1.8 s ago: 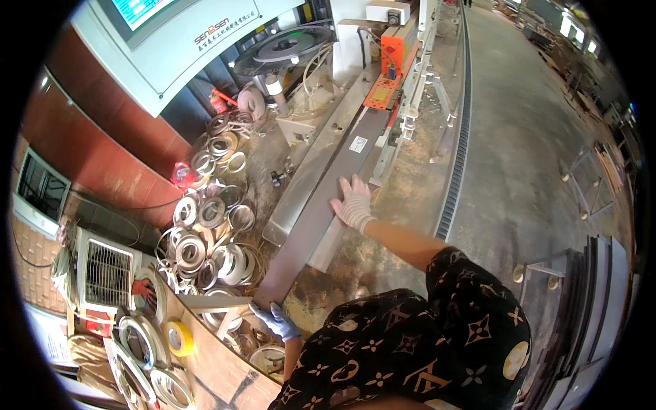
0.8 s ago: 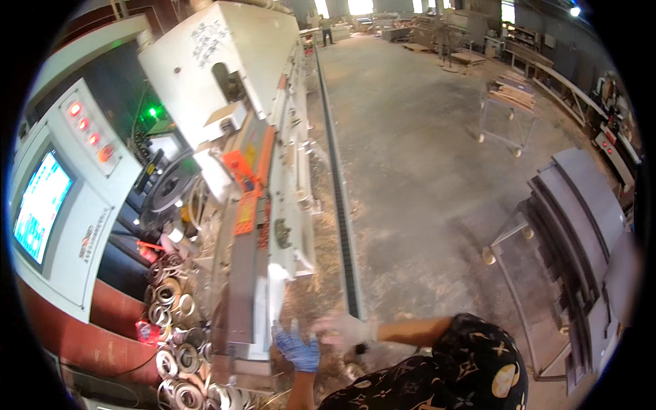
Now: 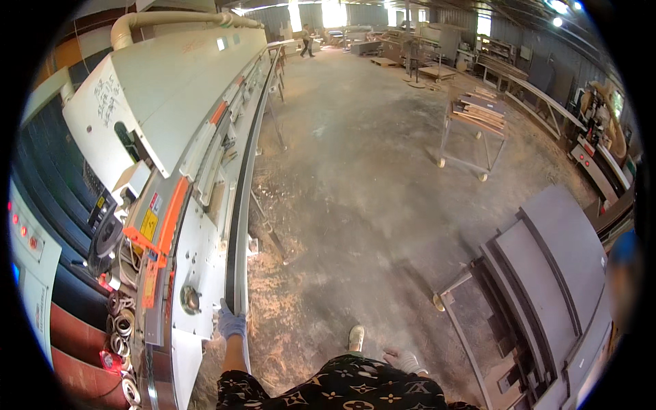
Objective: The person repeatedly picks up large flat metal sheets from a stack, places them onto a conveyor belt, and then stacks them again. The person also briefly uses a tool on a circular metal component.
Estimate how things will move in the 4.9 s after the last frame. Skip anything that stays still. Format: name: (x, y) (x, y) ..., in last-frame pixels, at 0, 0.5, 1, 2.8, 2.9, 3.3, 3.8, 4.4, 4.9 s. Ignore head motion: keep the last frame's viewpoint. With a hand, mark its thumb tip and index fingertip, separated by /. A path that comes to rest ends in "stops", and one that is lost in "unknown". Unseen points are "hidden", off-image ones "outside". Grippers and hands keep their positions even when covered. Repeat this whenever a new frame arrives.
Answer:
long plain grey board: hidden hidden hidden (524, 353) (512, 353) (325, 379) (186, 398) (159, 380) (159, 370)
left hand: (242, 315)/(219, 299) (242, 270)/(223, 256) (254, 262)/(244, 242) (447, 375)/(442, 365) (433, 378)/(426, 369) outside outside outside outside
right hand: (386, 356)/(387, 353) (403, 336)/(404, 335) (432, 329)/(434, 326) (532, 359)/(512, 350) (532, 358)/(513, 350) (336, 387)/(326, 387) (189, 409)/(195, 406) (168, 395)/(164, 376) (173, 394)/(162, 372)

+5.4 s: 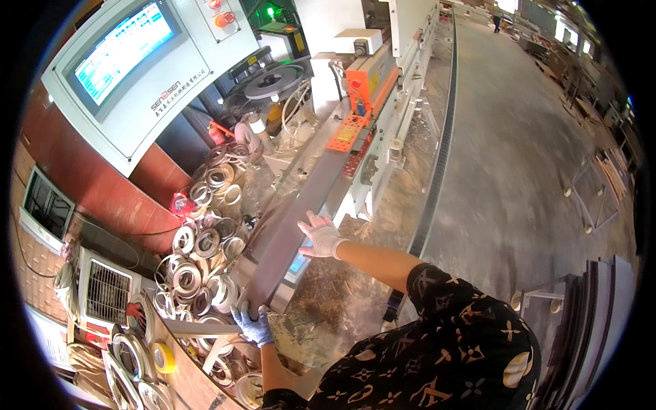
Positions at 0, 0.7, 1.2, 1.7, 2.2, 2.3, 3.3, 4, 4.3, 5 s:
long plain grey board: (302, 217) (296, 223) (300, 210) (309, 200) hidden hidden hidden hidden hidden hidden
narrow grey board strip: hidden hidden hidden hidden hidden hidden (568, 329) (404, 323) (342, 246) (306, 221)
left hand: (263, 308)/(247, 303) (273, 298)/(255, 293) (283, 275)/(263, 271) (279, 254)/(260, 246) (457, 279)/(453, 259) (470, 302)/(471, 284) (547, 397)/(551, 379) (357, 324)/(353, 308) (295, 275)/(291, 261) (279, 262)/(264, 252)
right hand: (304, 251)/(303, 222) (312, 243)/(309, 212) (320, 221)/(319, 192) (426, 293)/(426, 277) unknown

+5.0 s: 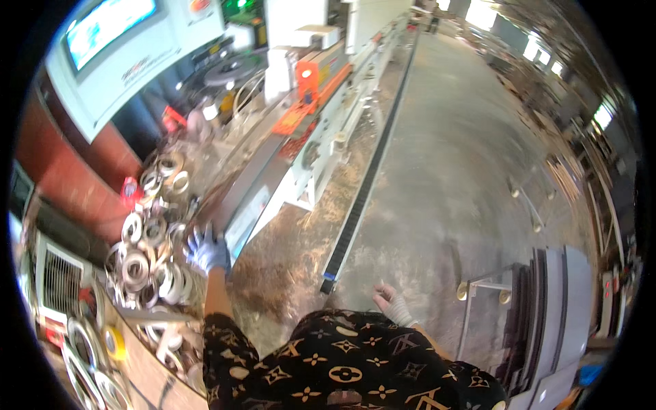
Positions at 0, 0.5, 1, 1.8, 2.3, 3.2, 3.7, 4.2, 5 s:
narrow grey board strip: (246, 184) (233, 186) (240, 178) (261, 164) (283, 150) hidden hidden hidden hidden
wide grey panel with white label: (555, 389) (555, 389) (555, 389) (555, 389) (556, 389) (557, 387) (555, 388) (551, 392) (538, 407)
left hand: (222, 236)/(208, 225) (224, 232)/(212, 224) (227, 226)/(215, 219) (237, 210)/(225, 204) (250, 186)/(224, 183) (373, 255)/(371, 242) (474, 369)/(478, 359) (468, 370)/(472, 362) (462, 367)/(463, 358)
right hand: (374, 298)/(376, 289) (369, 294)/(370, 285) (366, 292)/(367, 283) (383, 292)/(385, 285) (393, 304)/(397, 299) (525, 408)/(529, 408) (512, 409)/(515, 406) outside outside

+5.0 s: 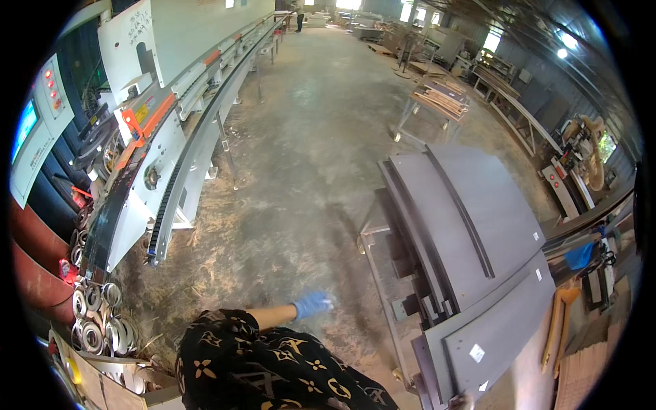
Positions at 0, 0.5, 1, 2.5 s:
wide grey panel with white label: (502, 328) (414, 338) (185, 251) (99, 201)
left hand: (335, 312)/(338, 303) (365, 326)/(368, 323) (174, 305)/(182, 296) (131, 255)/(134, 247)
right hand: (465, 393)/(461, 392) (411, 366)/(405, 354) (283, 285)/(279, 278) (135, 228)/(136, 228)

